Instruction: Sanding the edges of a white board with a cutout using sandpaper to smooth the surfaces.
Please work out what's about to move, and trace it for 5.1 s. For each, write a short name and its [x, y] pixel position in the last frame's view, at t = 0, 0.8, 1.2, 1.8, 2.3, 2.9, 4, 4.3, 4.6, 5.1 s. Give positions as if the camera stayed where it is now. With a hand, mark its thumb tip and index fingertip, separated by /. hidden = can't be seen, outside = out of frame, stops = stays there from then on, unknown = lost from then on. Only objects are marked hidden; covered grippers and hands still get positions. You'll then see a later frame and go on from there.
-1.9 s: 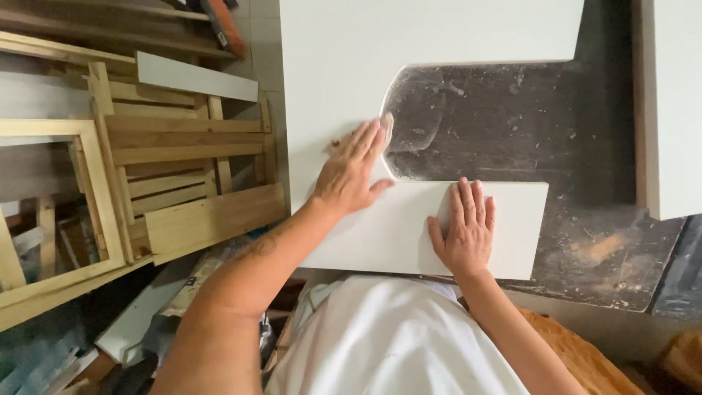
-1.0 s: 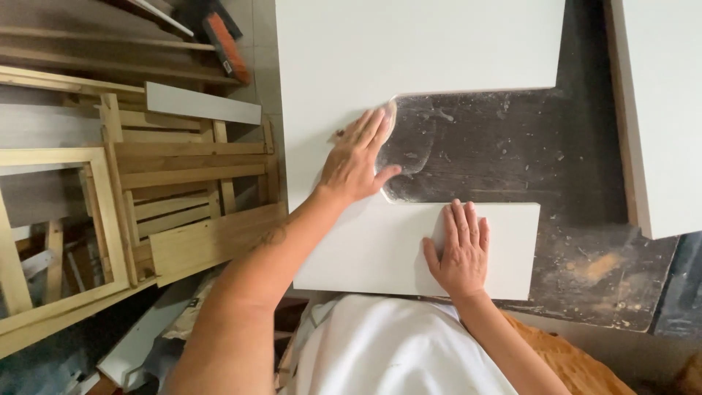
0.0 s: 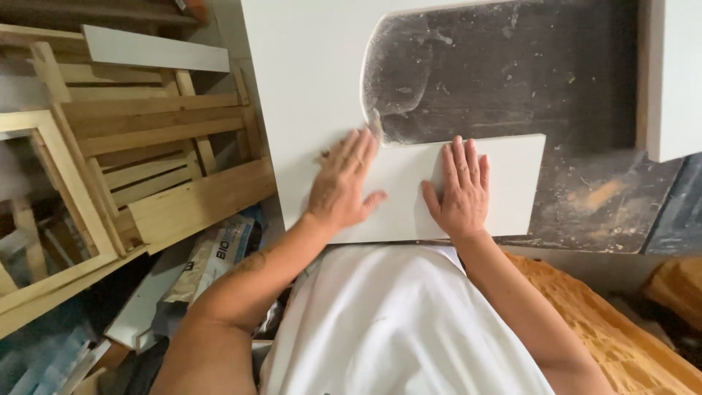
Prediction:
folded piece of sandpaper: [352, 140] [361, 166] [367, 158] [432, 149] [482, 145] [399, 9] [350, 102] [341, 66] [362, 158] [354, 153]
left hand: [388, 194]/[372, 140] [380, 189]/[367, 162] [389, 185]/[375, 154] [480, 196]/[461, 142] [516, 194]/[509, 137] [395, 30]/[398, 5] [349, 115]/[366, 97] [339, 92]/[361, 68] [360, 166]/[377, 149] [360, 166]/[373, 146]
right hand: [424, 182]/[447, 144] [487, 199]/[526, 164] [462, 172]/[486, 127] [490, 202]/[528, 166] [491, 200]/[530, 164] [463, 188]/[495, 147] [466, 189]/[500, 147] [467, 189]/[503, 147] [466, 189]/[501, 146] [457, 186]/[487, 147]

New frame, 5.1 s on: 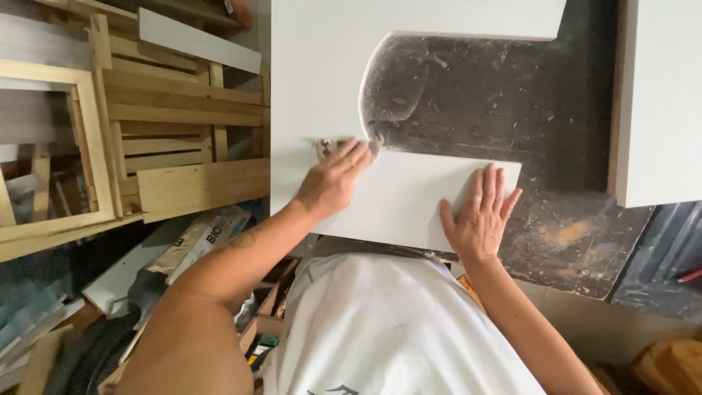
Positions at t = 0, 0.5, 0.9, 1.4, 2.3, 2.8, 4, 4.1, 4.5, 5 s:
folded piece of sandpaper: [349, 148] [337, 145] [344, 148] [441, 169] [241, 205] [230, 185] [372, 83] [416, 37] [461, 14] outside
left hand: [352, 161]/[367, 145] [331, 162]/[341, 138] [354, 172]/[371, 148] [446, 213]/[463, 174] [222, 204]/[230, 199] [210, 184]/[216, 176] [359, 87]/[367, 85] [420, 45]/[433, 38] [480, 62]/[485, 9] [502, 70]/outside
right hand: [440, 201]/[472, 167] [371, 175]/[378, 148] [413, 184]/[429, 161] [482, 213]/[500, 200] [336, 162]/[316, 116] [317, 108]/[309, 54] [442, 121]/[483, 88] [434, 150]/[470, 117] [429, 157]/[462, 123] [431, 155]/[465, 123]

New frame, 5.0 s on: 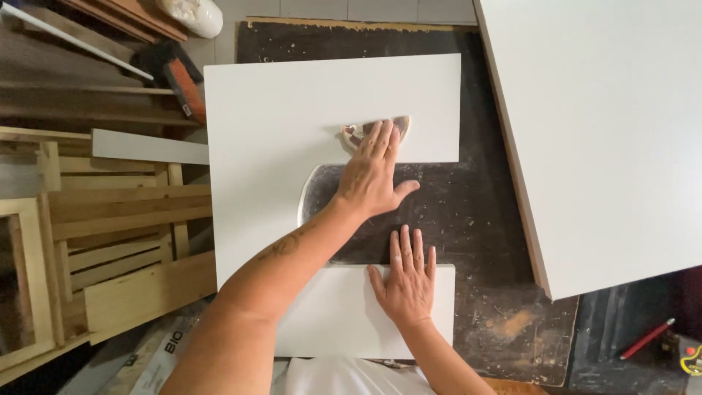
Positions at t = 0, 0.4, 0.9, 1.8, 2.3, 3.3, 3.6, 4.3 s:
folded piece of sandpaper: [376, 133] [374, 148] [332, 157] [138, 280] [153, 289] [354, 70] [335, 73] [338, 83]
left hand: [417, 187]/[396, 133] [415, 202]/[395, 145] [323, 160]/[331, 156] [138, 281]/[135, 273] [150, 290]/[149, 283] [378, 90]/[378, 55] [378, 92]/[366, 57] [396, 91]/[368, 54]
right hand: [370, 267]/[395, 233] [371, 267]/[396, 232] [338, 204]/[352, 163] [275, 107]/[305, 66] [269, 97]/[290, 53] [404, 136]/[441, 100] stops

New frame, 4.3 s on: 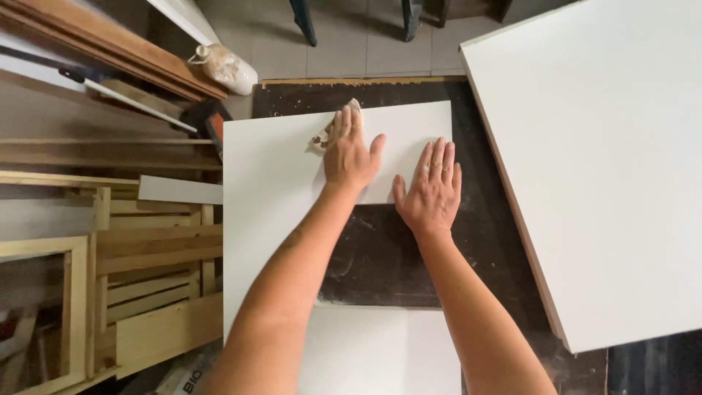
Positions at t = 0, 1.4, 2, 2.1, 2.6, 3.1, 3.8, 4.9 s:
folded piece of sandpaper: [338, 127] [160, 270] [177, 309] [195, 315] [226, 283] [227, 136] [228, 141] [220, 193]
left hand: [392, 133]/[365, 102] [156, 276]/[156, 261] [173, 317]/[175, 307] [189, 324]/[192, 312] [242, 293]/[233, 267] [260, 139]/[232, 116] [262, 148]/[233, 125] [252, 203]/[223, 171]
right hand: [398, 176]/[431, 140] [232, 219]/[221, 178] [235, 344]/[213, 312] [251, 359]/[230, 336] [282, 281]/[300, 237] [277, 281]/[294, 238] stops

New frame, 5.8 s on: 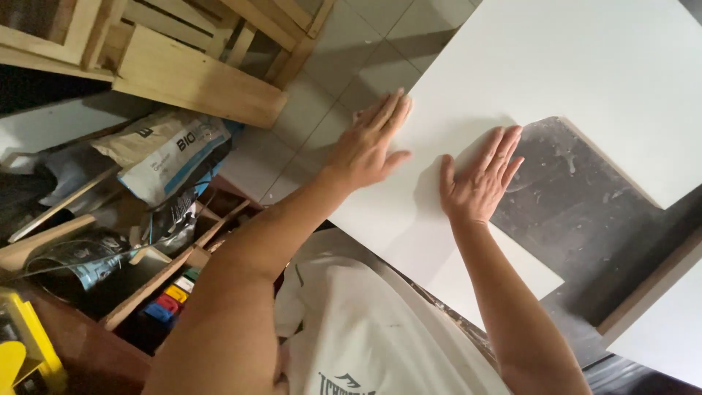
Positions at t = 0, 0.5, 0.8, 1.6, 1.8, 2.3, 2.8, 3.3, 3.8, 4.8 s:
folded piece of sandpaper: [385, 111] [356, 145] [316, 202] [263, 229] [294, 227] [349, 241] [350, 240] [392, 262] [413, 274] [501, 316]
left hand: [405, 162]/[402, 109] [381, 189]/[372, 142] [337, 240]/[332, 192] [256, 235]/[263, 218] [287, 233]/[293, 218] [354, 250]/[364, 233] [379, 279]/[389, 246] [387, 294]/[424, 284] [412, 281]/[432, 286] [463, 331]/[510, 331]
right hand: [445, 158]/[500, 131] [446, 156]/[504, 128] [446, 155]/[504, 128] [305, 309]/[298, 292] [381, 251]/[376, 249] [479, 258]/[514, 236] [509, 269]/[539, 249] [535, 285]/[553, 262] [533, 291]/[552, 272] [436, 287]/[452, 269]

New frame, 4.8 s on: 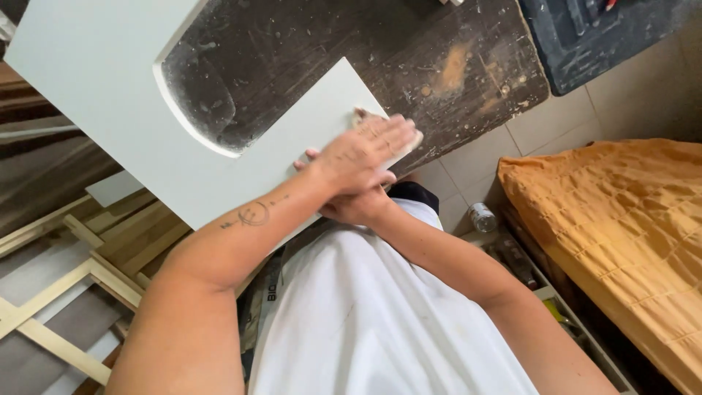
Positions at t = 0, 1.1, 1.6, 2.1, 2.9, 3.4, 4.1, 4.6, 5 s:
folded piece of sandpaper: [388, 131] [350, 86] [392, 135] [234, 71] [310, 75] [321, 63] [201, 84] [257, 188] [220, 170]
left hand: [397, 178]/[409, 126] [382, 151]/[387, 98] [395, 174]/[410, 131] [228, 90]/[226, 64] [367, 109]/[325, 57] [371, 101]/[342, 50] [202, 109]/[192, 83] [287, 191]/[255, 171] [274, 179]/[233, 155]
right hand: [305, 207]/[298, 183] [311, 210]/[308, 187] [312, 207]/[312, 188] [342, 130]/[348, 78] [354, 146]/[376, 92] [353, 146]/[376, 92] [282, 185]/[260, 143] [319, 131]/[324, 76] [321, 130]/[326, 74]

